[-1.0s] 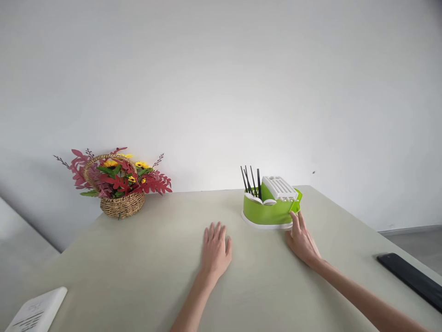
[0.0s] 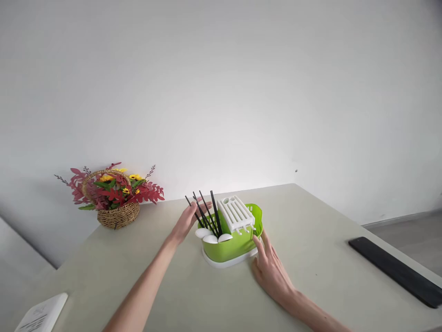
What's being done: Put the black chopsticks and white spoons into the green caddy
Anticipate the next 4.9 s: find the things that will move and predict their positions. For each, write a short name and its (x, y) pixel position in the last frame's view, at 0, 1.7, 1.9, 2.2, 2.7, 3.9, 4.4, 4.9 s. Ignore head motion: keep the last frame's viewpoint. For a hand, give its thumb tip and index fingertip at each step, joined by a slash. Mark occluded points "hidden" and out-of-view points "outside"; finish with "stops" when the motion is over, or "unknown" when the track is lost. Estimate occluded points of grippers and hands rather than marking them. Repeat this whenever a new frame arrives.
bundle of black chopsticks: (207, 216) (160, 257) (148, 270) (143, 286) (137, 290) stops
left hand: (195, 201)/(206, 197) (146, 212)/(149, 214) (145, 234)/(146, 238) (149, 239)/(149, 241) (150, 253)/(148, 242) (230, 246)/(225, 238) (231, 241)/(223, 242) (230, 241)/(222, 238)

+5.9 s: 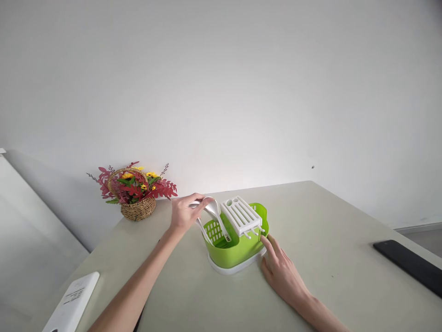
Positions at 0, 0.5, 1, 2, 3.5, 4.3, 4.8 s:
green utensil caddy: (236, 239) (236, 239) (236, 239) (236, 239) (209, 212) (180, 211) (181, 211)
bunch of white spoons: (209, 216) (184, 197) (166, 257) (175, 272) (176, 267) stops
left hand: (211, 200)/(208, 202) (173, 177)/(172, 186) (186, 227)/(176, 235) (192, 237)/(189, 243) (218, 197)/(217, 196) (179, 198)/(184, 191) (178, 195)/(183, 189)

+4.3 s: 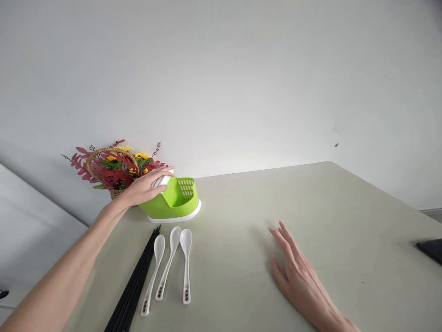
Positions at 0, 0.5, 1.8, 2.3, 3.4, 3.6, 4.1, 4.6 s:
left hand: (168, 186)/(174, 176) (165, 183)/(173, 174) (237, 305)/(235, 272) (237, 305)/(235, 271) (238, 306)/(236, 271) (238, 307)/(235, 272) (238, 305)/(234, 271) outside/(222, 331)
right hand: (277, 258)/(269, 231) (274, 258)/(264, 235) (269, 287)/(265, 255) (270, 287)/(268, 253) stops

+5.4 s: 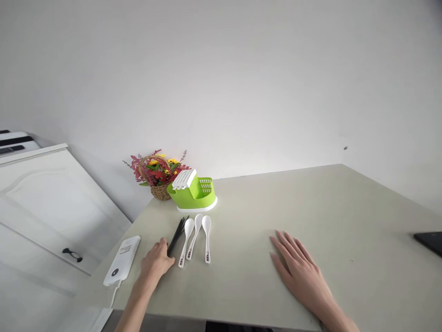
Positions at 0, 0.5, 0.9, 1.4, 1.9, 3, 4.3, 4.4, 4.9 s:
bundle of black chopsticks: (173, 243) (161, 241) (224, 223) (266, 227) (256, 219) (257, 241) (254, 247) stops
left hand: (169, 256)/(168, 248) (161, 249)/(161, 248) (228, 235)/(230, 237) (274, 243)/(273, 241) unknown
right hand: (274, 258)/(273, 238) (276, 260)/(273, 241) (261, 236)/(256, 217) (251, 199)/(264, 223) (244, 200)/(255, 218) (251, 216)/(251, 215) (271, 232)/(266, 228) stops

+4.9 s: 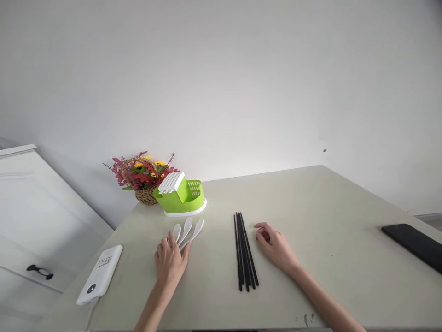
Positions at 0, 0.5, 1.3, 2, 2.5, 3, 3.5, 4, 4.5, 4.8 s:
green utensil caddy: (180, 196) (180, 196) (180, 196) (180, 196) (180, 196) (182, 195) (187, 194) (237, 187) (253, 190) (252, 192)
bunch of white spoons: (185, 236) (192, 230) (270, 220) (271, 237) (276, 242) (272, 246) stops
left hand: (185, 241)/(172, 235) (193, 237)/(194, 237) (270, 243)/(277, 227) (278, 244)/(278, 230) (283, 246)/(275, 221) (196, 176)/(190, 170) (188, 172)/(185, 169) (249, 165)/(241, 162) (267, 165)/(257, 163) (235, 185)/(234, 179)
right hand: (259, 234)/(254, 231) (258, 233)/(254, 231) (270, 214)/(264, 213) (272, 222)/(266, 218) (270, 216)/(266, 214) (288, 205)/(278, 210) (290, 207)/(291, 205) (292, 213)/(296, 210) (293, 218)/(295, 215) (291, 218)/(290, 211)

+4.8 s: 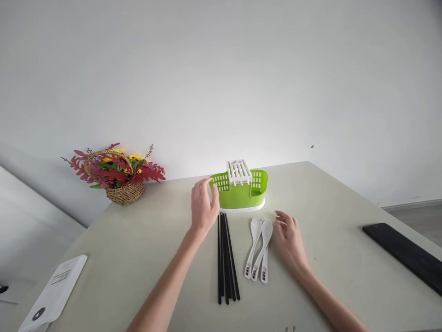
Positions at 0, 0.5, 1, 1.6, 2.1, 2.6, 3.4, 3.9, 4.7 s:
pair of black chopsticks: hidden hidden (215, 251) (213, 257) (188, 260) (186, 258) (198, 260) (199, 253) (221, 176)
left hand: (217, 188)/(216, 180) (220, 230)/(215, 216) (213, 229)/(212, 222) (213, 238)/(205, 241) (191, 255)/(187, 261) (196, 258)/(186, 272) (202, 269)/(208, 263) (205, 269)/(212, 263) (201, 261)/(207, 264)
right hand: (277, 222)/(275, 214) (267, 204)/(266, 191) (266, 204)/(264, 193) (268, 207)/(264, 194) (279, 203)/(281, 188) (239, 219)/(233, 212) (185, 257)/(199, 266) (185, 231)/(201, 242) (216, 159)/(222, 167)

